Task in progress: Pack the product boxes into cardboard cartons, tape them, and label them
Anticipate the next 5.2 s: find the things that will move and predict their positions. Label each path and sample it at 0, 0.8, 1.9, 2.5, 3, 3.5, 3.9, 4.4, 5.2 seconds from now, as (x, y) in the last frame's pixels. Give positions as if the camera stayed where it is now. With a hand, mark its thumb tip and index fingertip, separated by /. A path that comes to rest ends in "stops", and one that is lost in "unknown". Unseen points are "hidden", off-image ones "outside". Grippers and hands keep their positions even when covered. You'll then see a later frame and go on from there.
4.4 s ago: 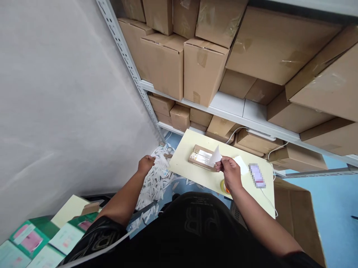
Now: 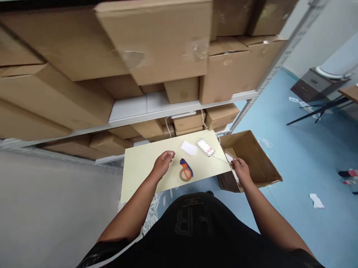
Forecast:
green and white product box: hidden outside outside outside (109, 256) (155, 189) (164, 176) (163, 166) (166, 163)
left hand: (173, 152)/(175, 154) (122, 190)/(130, 189) outside outside outside (92, 240)/(119, 218) (140, 188)/(141, 182) (138, 175)/(139, 170) (144, 172)/(141, 167)
right hand: (233, 159)/(232, 160) (173, 156)/(175, 156) outside outside outside (135, 193)/(138, 195) (156, 169)/(158, 174) (149, 174)/(144, 166) (154, 167)/(156, 162)

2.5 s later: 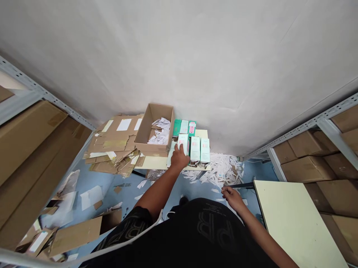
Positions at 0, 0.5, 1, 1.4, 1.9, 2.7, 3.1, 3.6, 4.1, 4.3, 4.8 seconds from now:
green and white product box: (182, 144) (220, 162) (258, 200) (267, 210) (282, 211) (291, 218) (293, 219) (292, 222) (298, 225) stops
left hand: (188, 157)/(182, 145) (225, 167)/(224, 155) (306, 202)/(299, 210) (319, 229)/(314, 223) (313, 213)/(311, 210) (322, 225)/(323, 219) (321, 226)/(318, 224) (319, 224)/(325, 228) (318, 227)/(324, 229) (335, 233)/(337, 232) (324, 231)/(327, 229)
right hand: (222, 190)/(221, 190) (242, 174)/(240, 171) (298, 212)/(291, 211) (313, 232)/(302, 230) (311, 225)/(325, 223) (327, 237)/(328, 238) (328, 236)/(330, 233) (309, 230)/(328, 237) (316, 229)/(328, 235) (321, 231)/(330, 235) (331, 234)/(323, 233)

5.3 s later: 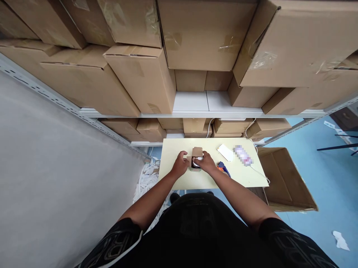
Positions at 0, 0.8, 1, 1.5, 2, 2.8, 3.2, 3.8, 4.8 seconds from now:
green and white product box: (196, 159) (198, 160) (199, 160) (201, 161) (201, 159) (195, 169) (195, 169) (195, 169) hidden
pink bottle: (196, 162) (196, 162) (198, 161) (200, 163) (200, 160) (200, 160) (199, 158) (200, 161) (203, 155)
left hand: (187, 161)/(188, 154) (194, 162)/(195, 160) (197, 164)/(195, 159) (200, 167)/(196, 159) (203, 164)/(198, 157) (187, 149)/(189, 139) (197, 152)/(193, 145) (205, 160)/(200, 151) unknown
right hand: (194, 159)/(200, 154) (209, 163)/(209, 159) (207, 172)/(207, 162) (200, 171)/(198, 160) (199, 170)/(199, 160) (214, 162)/(201, 166) (206, 172)/(208, 159) (201, 178)/(200, 166) (201, 175)/(205, 161)

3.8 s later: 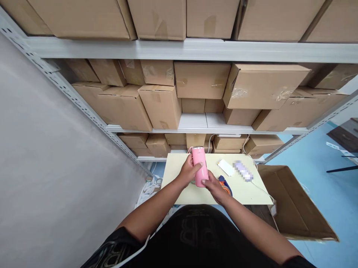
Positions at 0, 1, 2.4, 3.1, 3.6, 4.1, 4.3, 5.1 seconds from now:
green and white product box: (194, 181) hidden (197, 173) (199, 171) stops
pink bottle: (200, 166) (203, 162) (206, 161) (199, 171) (202, 172) hidden hidden hidden
right hand: (200, 180)/(199, 172) (200, 179)/(204, 167) (209, 157)/(217, 149) (197, 176)/(200, 166) (205, 181)/(203, 171) (205, 179)/(203, 170) (205, 178)/(205, 170) (205, 180)/(203, 173)

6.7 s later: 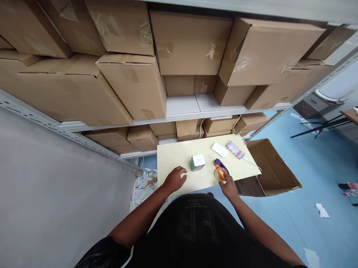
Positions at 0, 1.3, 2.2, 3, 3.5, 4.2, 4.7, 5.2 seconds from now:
green and white product box: (197, 162) (173, 151) (175, 149) stops
left hand: (185, 174)/(187, 173) (174, 160)/(170, 152) (174, 187)/(174, 185) (195, 212)/(194, 210) outside outside outside unknown
right hand: (221, 180)/(222, 173) (178, 162)/(178, 152) (227, 177)/(226, 176) (223, 168)/(220, 166) (199, 202)/(196, 192) outside outside outside

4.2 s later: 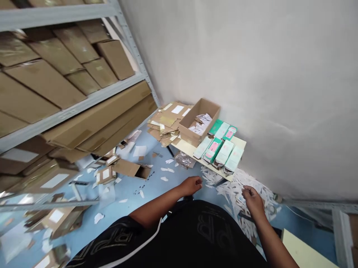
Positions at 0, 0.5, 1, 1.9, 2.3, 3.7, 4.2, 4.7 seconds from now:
folding cardboard carton with old white labels: (172, 115) (172, 115) (172, 115) (159, 96) (177, 109) outside outside outside
left hand: (201, 187)/(202, 184) (162, 158)/(163, 157) (157, 125)/(162, 119) (144, 103)/(147, 102) (148, 110)/(156, 109) (303, 262)/(320, 254) outside outside
right hand: (243, 189)/(243, 188) (205, 162)/(207, 162) (183, 154)/(187, 158) (192, 158)/(194, 160) (209, 149)/(212, 147) unknown

